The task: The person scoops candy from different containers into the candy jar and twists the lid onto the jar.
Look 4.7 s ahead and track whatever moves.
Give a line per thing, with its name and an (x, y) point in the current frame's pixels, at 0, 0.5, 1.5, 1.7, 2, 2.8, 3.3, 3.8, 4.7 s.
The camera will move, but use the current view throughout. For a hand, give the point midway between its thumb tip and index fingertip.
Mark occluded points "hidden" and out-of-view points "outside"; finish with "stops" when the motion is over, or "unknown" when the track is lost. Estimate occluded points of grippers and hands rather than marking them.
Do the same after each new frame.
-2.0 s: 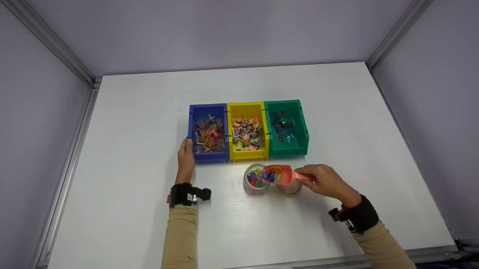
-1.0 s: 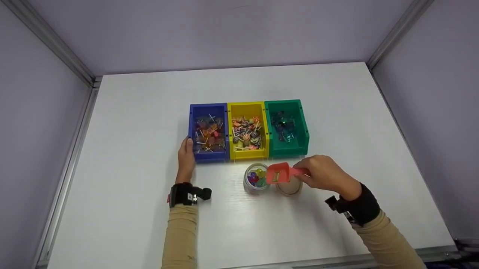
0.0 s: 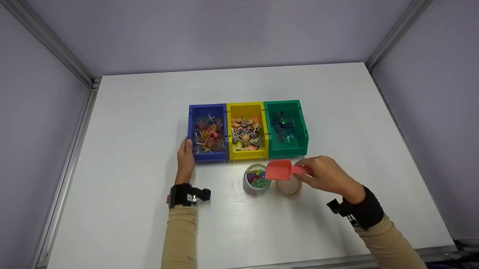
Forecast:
red plastic scoop: (283, 170) (296, 156) (297, 144) (296, 142) (294, 143) (290, 141) (289, 142) (290, 139) (292, 133)
right hand: (296, 172) (309, 160) (306, 147) (304, 144) (302, 146) (299, 136) (293, 138) (297, 141) (293, 141)

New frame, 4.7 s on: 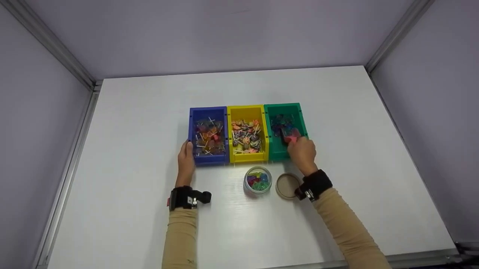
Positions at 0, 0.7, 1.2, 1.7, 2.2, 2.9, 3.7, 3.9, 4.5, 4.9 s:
red plastic scoop: (293, 136) (290, 133) (291, 133) (294, 134) (296, 135) (303, 136) (299, 144) (297, 148) (294, 160) (290, 167)
right hand: (293, 144) (291, 140) (292, 140) (296, 142) (298, 144) (308, 146) (308, 154) (308, 157) (307, 168) (302, 173)

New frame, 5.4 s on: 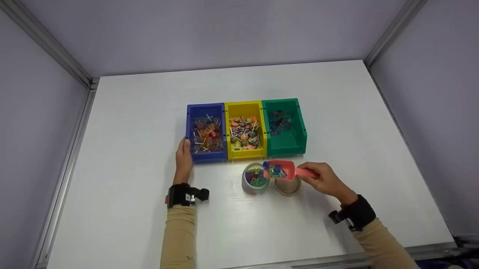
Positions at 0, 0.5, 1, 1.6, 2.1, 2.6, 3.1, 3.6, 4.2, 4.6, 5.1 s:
red plastic scoop: (285, 170) (284, 172) (284, 171) (282, 170) (281, 170) (279, 170) (278, 167) (283, 161) (290, 146) (293, 140) (291, 139)
right hand: (298, 173) (296, 174) (295, 172) (292, 170) (291, 170) (290, 170) (289, 169) (295, 161) (301, 150) (303, 144) (298, 142)

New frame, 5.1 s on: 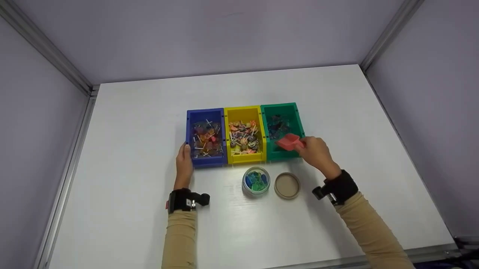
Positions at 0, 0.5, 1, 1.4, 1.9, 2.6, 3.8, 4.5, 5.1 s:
red plastic scoop: (290, 143) (288, 143) (285, 142) (284, 141) (282, 138) (280, 131) (280, 127) stops
right hand: (297, 146) (294, 144) (294, 145) (291, 145) (288, 144) (284, 140) (281, 137) stops

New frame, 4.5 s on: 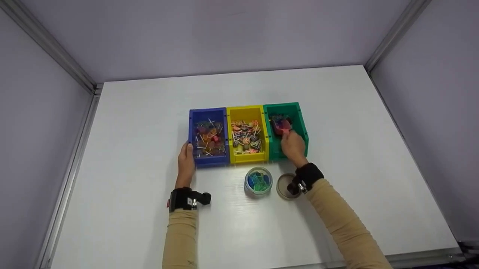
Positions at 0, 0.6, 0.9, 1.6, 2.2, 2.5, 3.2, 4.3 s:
red plastic scoop: (283, 126) (284, 126) (285, 126) (288, 128) (288, 132) (289, 136) (289, 145) (282, 172)
right hand: (285, 135) (286, 135) (288, 136) (292, 138) (295, 142) (297, 145) (300, 151) (295, 173)

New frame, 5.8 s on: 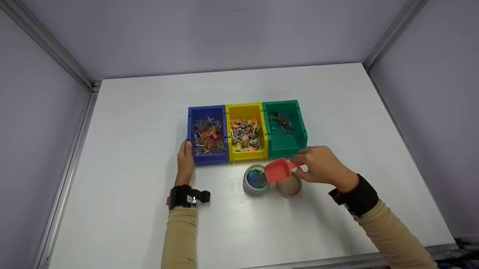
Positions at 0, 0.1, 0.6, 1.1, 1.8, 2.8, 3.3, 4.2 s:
red plastic scoop: (281, 170) (281, 169) (286, 160) (292, 149) (291, 140) (282, 142) (281, 139) (279, 132)
right hand: (293, 166) (293, 165) (304, 161) (304, 151) (297, 141) (288, 142) (286, 142) (280, 139)

